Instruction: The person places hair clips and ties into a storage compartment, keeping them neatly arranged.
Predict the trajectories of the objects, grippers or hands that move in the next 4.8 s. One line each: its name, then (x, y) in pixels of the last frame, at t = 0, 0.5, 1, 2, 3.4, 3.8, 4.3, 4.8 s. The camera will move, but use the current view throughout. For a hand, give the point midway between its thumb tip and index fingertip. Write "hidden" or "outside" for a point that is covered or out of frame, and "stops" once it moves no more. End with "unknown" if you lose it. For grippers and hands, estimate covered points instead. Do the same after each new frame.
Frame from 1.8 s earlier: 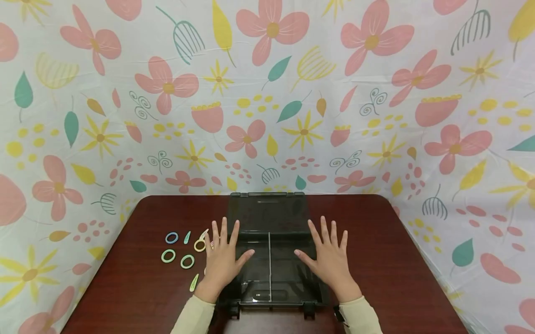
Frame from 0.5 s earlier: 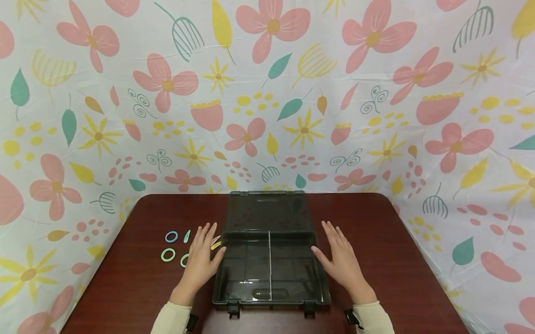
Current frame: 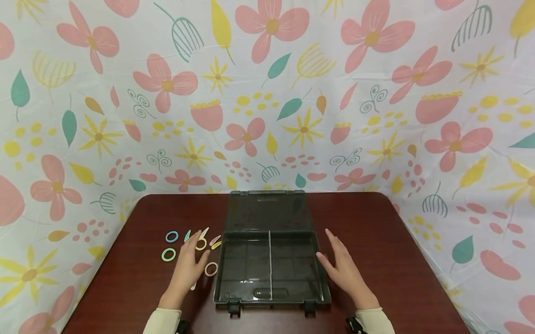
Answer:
green hair tie: (188, 260) (188, 260) (188, 260) (191, 261) (203, 243) (218, 233) (238, 231) (250, 235)
left hand: (213, 241) (194, 246) (188, 254) (194, 259) (206, 240) (221, 231) (242, 228) (256, 233)
right hand: (330, 242) (332, 244) (331, 248) (328, 255) stops

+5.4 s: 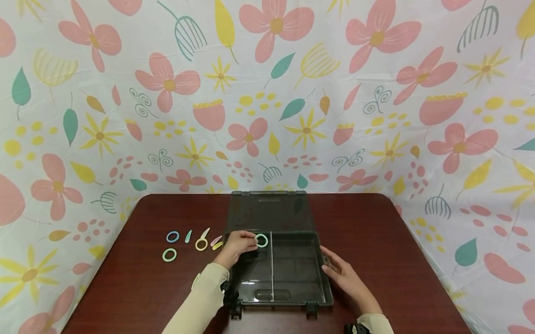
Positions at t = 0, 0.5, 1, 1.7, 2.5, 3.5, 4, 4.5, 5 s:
left hand: (266, 240) (268, 243) (268, 245) (269, 245) (267, 246) (212, 220) (173, 233) (162, 246) (171, 252)

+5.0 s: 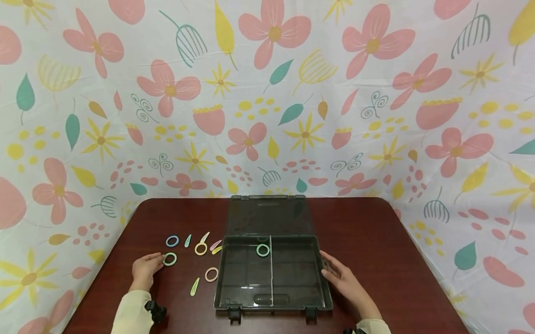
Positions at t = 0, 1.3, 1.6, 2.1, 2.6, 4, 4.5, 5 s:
green hair tie: (170, 259) (174, 256) (178, 248) (205, 234) (230, 229) (256, 245) stops
left hand: (170, 256) (177, 256) (182, 248) (208, 231) (233, 228) (260, 244) (262, 247) (263, 249)

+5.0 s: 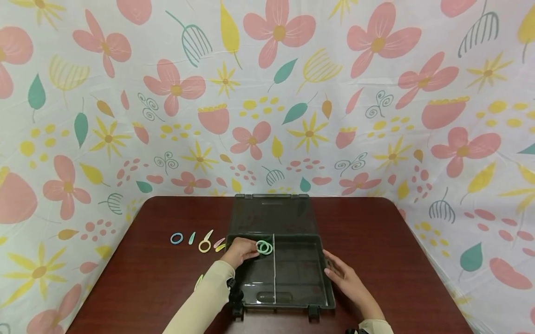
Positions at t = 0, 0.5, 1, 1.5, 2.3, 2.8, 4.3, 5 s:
left hand: (267, 247) (268, 247) (263, 247) (259, 240) (227, 229) (210, 233) (210, 246) (212, 237)

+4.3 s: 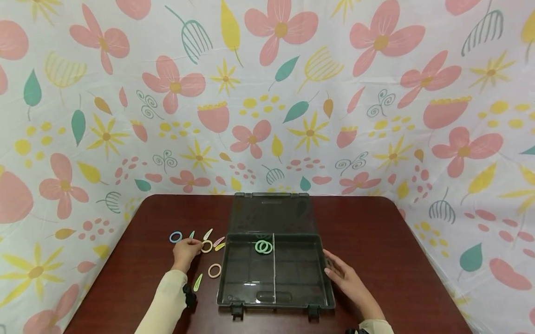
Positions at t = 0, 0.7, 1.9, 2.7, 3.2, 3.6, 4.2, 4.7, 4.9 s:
yellow hair tie: (206, 246) (208, 238) (249, 228) (257, 240) (257, 242) stops
left hand: (210, 245) (211, 236) (253, 228) (263, 240) (262, 243) (262, 245) (260, 246) (254, 237) (247, 233)

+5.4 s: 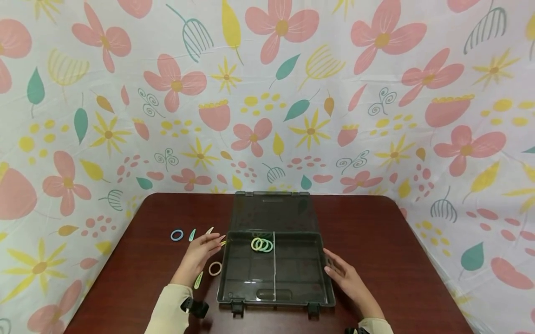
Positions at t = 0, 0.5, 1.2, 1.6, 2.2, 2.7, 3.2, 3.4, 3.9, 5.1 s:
peach hair tie: (216, 268) (216, 268) (216, 268) (216, 268) (214, 267) (208, 256) (219, 240) (226, 237) (245, 236) (252, 242)
left hand: (228, 238) (218, 252) (219, 260) (220, 265) (220, 265) (217, 254) (227, 239) (235, 235) (251, 235) (257, 243)

